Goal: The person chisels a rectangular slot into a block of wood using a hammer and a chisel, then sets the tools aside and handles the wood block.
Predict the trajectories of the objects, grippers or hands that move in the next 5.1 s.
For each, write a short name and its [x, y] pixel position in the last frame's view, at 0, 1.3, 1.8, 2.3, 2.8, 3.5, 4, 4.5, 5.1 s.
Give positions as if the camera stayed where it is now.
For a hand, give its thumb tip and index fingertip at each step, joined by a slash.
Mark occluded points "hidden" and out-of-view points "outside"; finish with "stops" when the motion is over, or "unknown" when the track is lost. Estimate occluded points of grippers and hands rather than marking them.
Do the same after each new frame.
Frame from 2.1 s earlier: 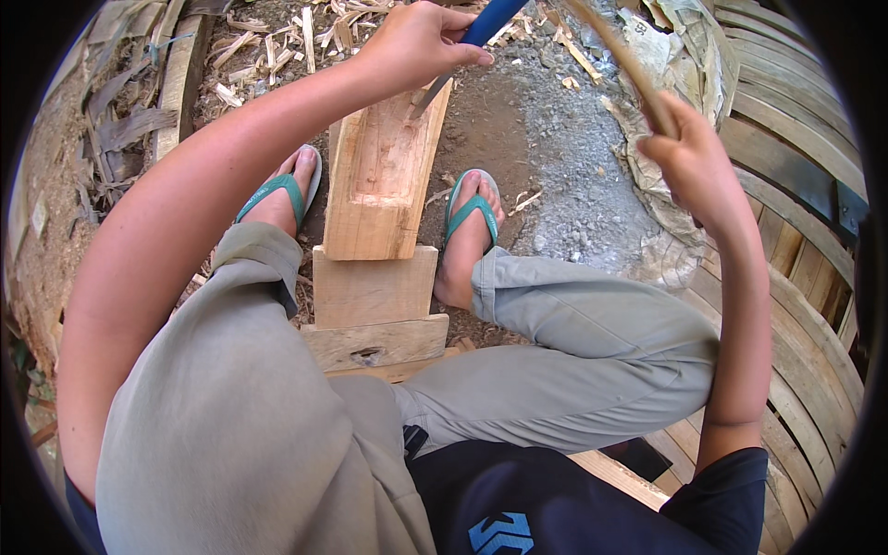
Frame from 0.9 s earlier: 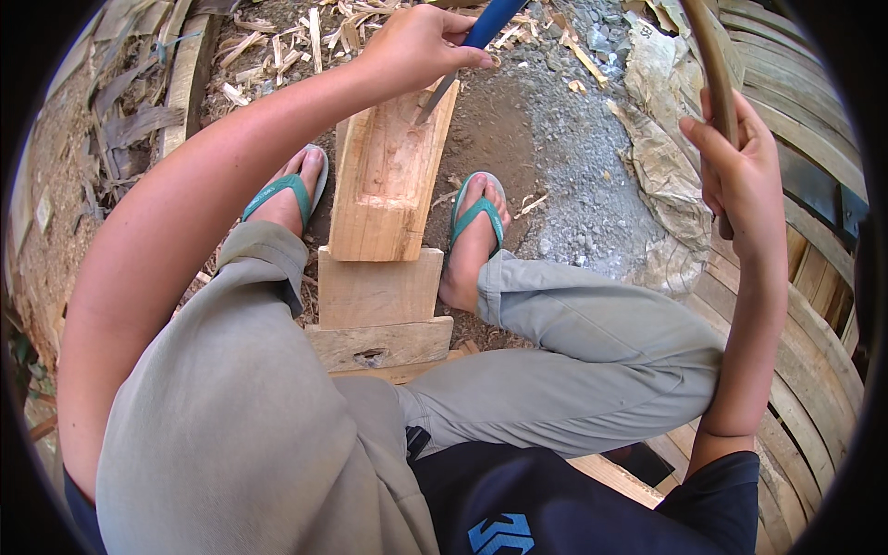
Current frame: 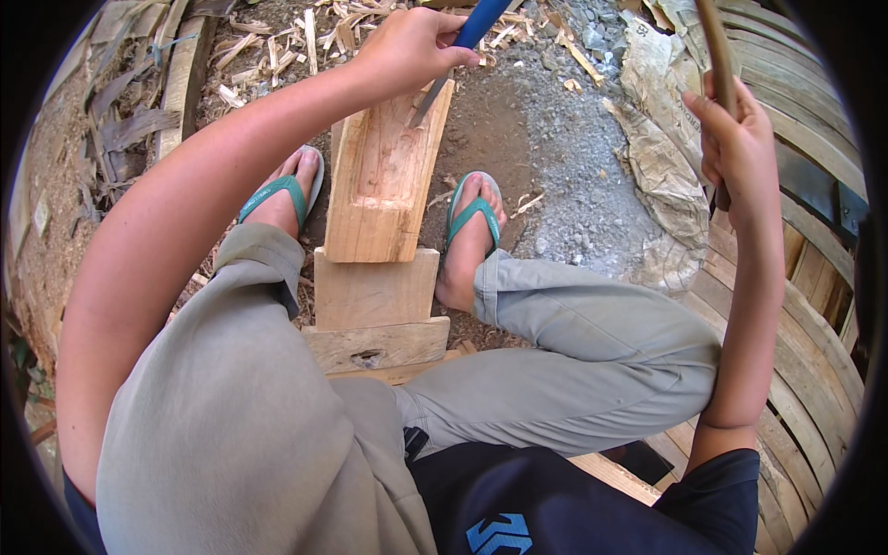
blue-handled chisel: [462, 46] [455, 26] [468, 29] stops
wooden-handled hammer: [720, 58] [665, 64] [690, 61] [631, 62] [656, 61] [791, 60] [721, 55] [712, 54] [646, 62]
left hand: [473, 60]/[463, 29] [476, 43]/[469, 11] [484, 45]/[490, 7] [489, 47]/[497, 15] [493, 45]/[494, 14] [485, 46]/[489, 12] [482, 44]/[490, 17] [483, 44]/[488, 25] [489, 47]/[497, 30]
right hand: [687, 93]/[701, 94] [658, 137]/[665, 125] [667, 126]/[673, 121] [649, 135]/[653, 121] [652, 129]/[660, 126] [724, 102]/[728, 99] [673, 109]/[679, 103] [680, 105]/[690, 103] [652, 131]/[659, 130]

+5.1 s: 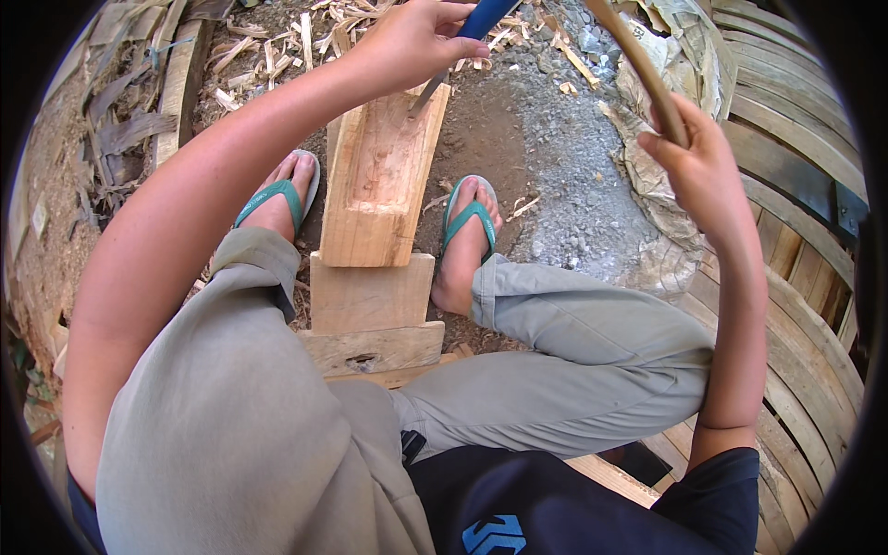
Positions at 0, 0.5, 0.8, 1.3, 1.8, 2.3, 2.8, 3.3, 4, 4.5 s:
blue-handled chisel: [468, 35] [465, 34] [469, 36] [461, 33] [463, 35] [455, 38] [448, 30] [467, 37] [476, 38] [475, 39]
wooden-handled hammer: [641, 64] [684, 56] [624, 72] [601, 80] [611, 65] [631, 62] [678, 59] [692, 63] [629, 66] [673, 69]
left hand: [483, 50]/[492, 33] [478, 49]/[484, 36] [486, 51]/[490, 36] [473, 43]/[479, 23] [473, 47]/[474, 25] [466, 51]/[458, 23] [461, 48]/[463, 24] [480, 52]/[490, 28] [484, 57]/[502, 33] [481, 53]/[498, 32]
right hand: [647, 133]/[654, 132] [668, 109]/[681, 113] [637, 143]/[644, 142] [623, 155]/[629, 148] [624, 130]/[633, 127] [634, 129]/[646, 133] [655, 108]/[666, 112] [671, 114]/[682, 117] [648, 120]/[657, 120] [665, 126]/[675, 133]

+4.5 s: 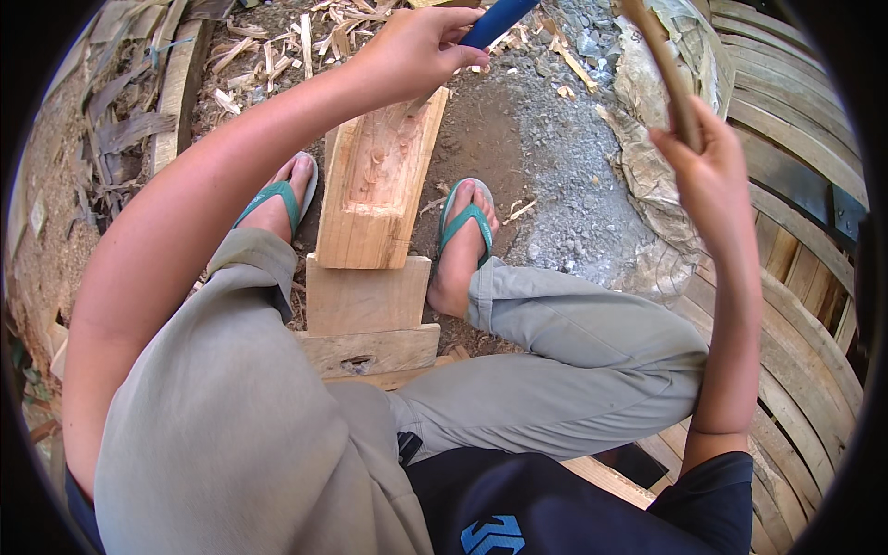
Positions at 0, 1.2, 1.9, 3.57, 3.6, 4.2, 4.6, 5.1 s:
blue-handled chisel: [472, 42] [452, 55] [463, 46] stops
wooden-handled hammer: [669, 72] [611, 80] [706, 70] [690, 63] [705, 61] [616, 83] [617, 88] [634, 72]
left hand: [477, 56]/[495, 35] [467, 63]/[468, 32] [473, 60]/[489, 29] stops
right hand: [661, 128]/[670, 136] [631, 143]/[641, 139] [680, 114]/[689, 114] [666, 116]/[675, 119] [673, 111]/[682, 115] [635, 147]/[640, 141] [639, 150]/[645, 141] [641, 139]/[650, 136]

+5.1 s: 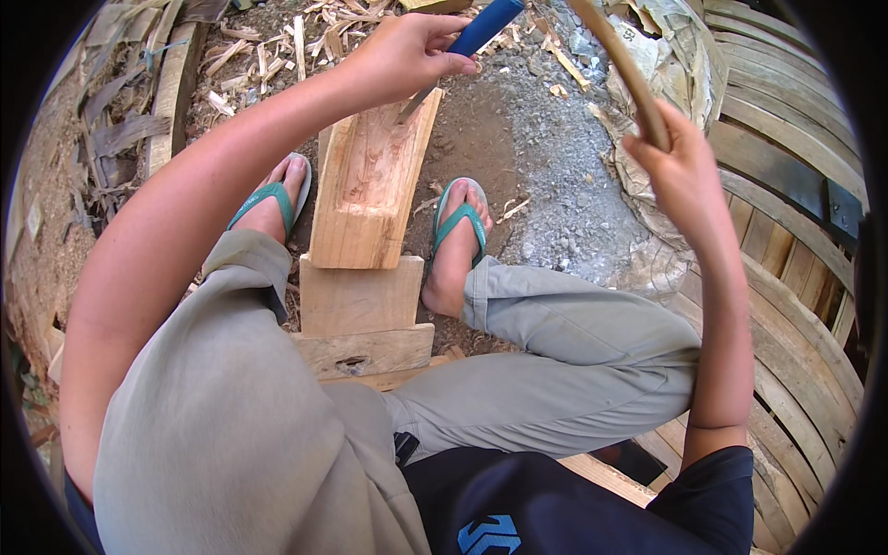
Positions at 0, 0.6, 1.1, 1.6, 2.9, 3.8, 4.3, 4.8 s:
wooden-handled hammer: [627, 71] [703, 61] [632, 76] [599, 89] [604, 79] [627, 71] [663, 53] [596, 65]
left hand: [475, 68]/[478, 28] [474, 69]/[477, 29] [475, 67]/[477, 31] [473, 69]/[476, 36] [469, 65]/[465, 34] [471, 65]/[464, 34] [471, 63]/[461, 35] [469, 63]/[458, 26]
right hand: [634, 137]/[643, 134] [664, 114]/[671, 113] [630, 133]/[638, 130] [612, 162]/[619, 156] [622, 139]/[631, 134] [630, 129]/[637, 125] [647, 104]/[652, 103] [617, 132]/[621, 127]

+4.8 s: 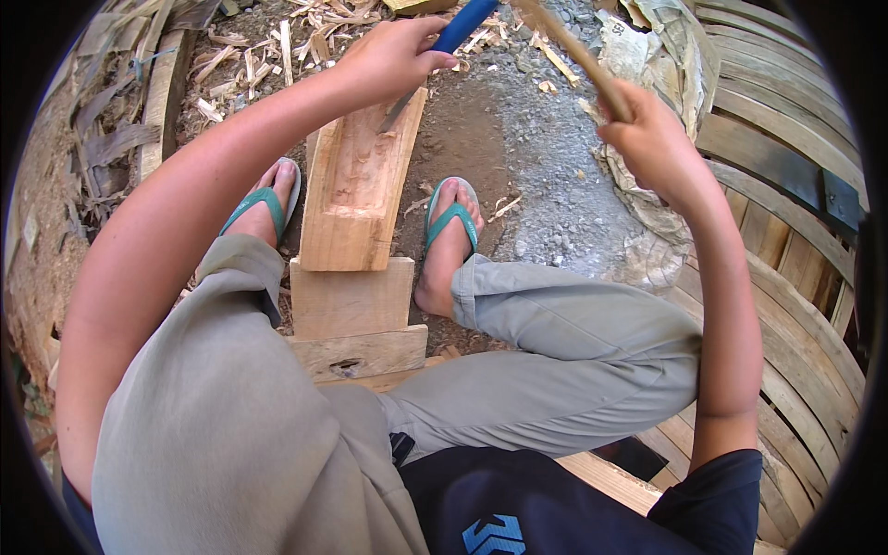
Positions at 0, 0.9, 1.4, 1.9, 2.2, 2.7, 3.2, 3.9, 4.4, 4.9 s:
wooden-handled hammer: [583, 60] [587, 58] [641, 39] [584, 56] [621, 41] [575, 56] [571, 51] [552, 55] [596, 38] [606, 37]
left hand: [455, 63]/[443, 26] [450, 67]/[441, 31] [450, 64]/[442, 34] [453, 61]/[442, 41] [456, 62]/[444, 42] [451, 62]/[438, 44] [444, 57]/[432, 44] [436, 56]/[424, 46] [441, 60]/[425, 45] [442, 63]/[425, 48]
right hand: [606, 126]/[609, 122] [604, 122]/[611, 117] [625, 88]/[635, 88] [578, 116]/[588, 110] [598, 97]/[613, 89] [594, 112]/[603, 103] [585, 108]/[600, 98] [567, 113]/[578, 102] [585, 82]/[598, 76] [579, 84]/[592, 76]

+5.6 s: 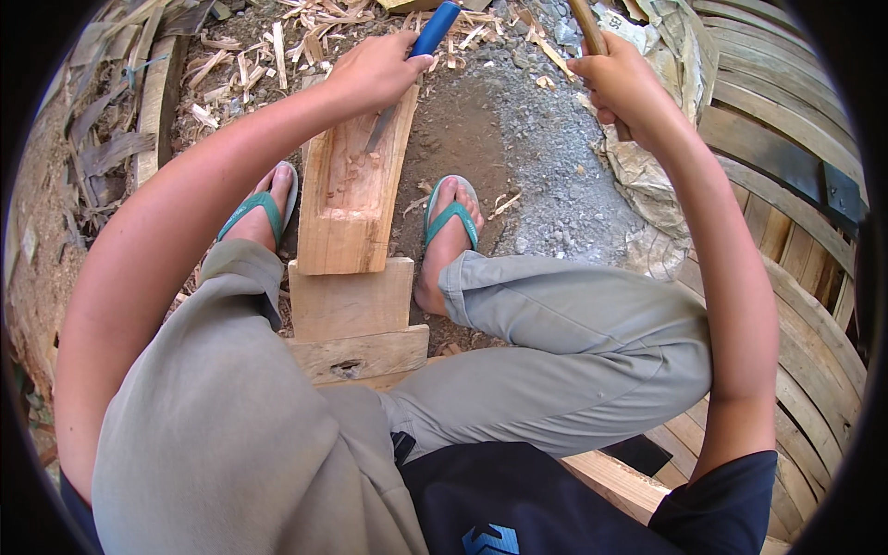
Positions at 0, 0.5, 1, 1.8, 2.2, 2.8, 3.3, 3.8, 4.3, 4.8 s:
blue-handled chisel: [415, 58] [410, 60] [398, 66] [391, 76] [372, 46] [396, 27] [401, 33] [404, 33] [404, 35] [410, 36]
wooden-handled hammer: [590, 29] [581, 30] [534, 41] [524, 52] [568, 22] [551, 48] [573, 38] [619, 16] [565, 40] [587, 20]
left hand: [428, 60]/[412, 49] [423, 59]/[407, 55] [411, 60]/[397, 55] [401, 70]/[387, 74] [396, 41]/[380, 35] [415, 34]/[419, 3] [421, 37]/[428, 2] [418, 38]/[417, 14] [417, 37]/[417, 16] [422, 40]/[424, 19]
right hand: [572, 67]/[587, 63] [567, 79]/[580, 73] [555, 90]/[567, 80] [551, 106]/[561, 94] [558, 65]/[573, 62] [569, 101]/[581, 96] [593, 89]/[600, 82] [607, 64]/[609, 50] [581, 90]/[584, 71] [585, 78]/[591, 67]

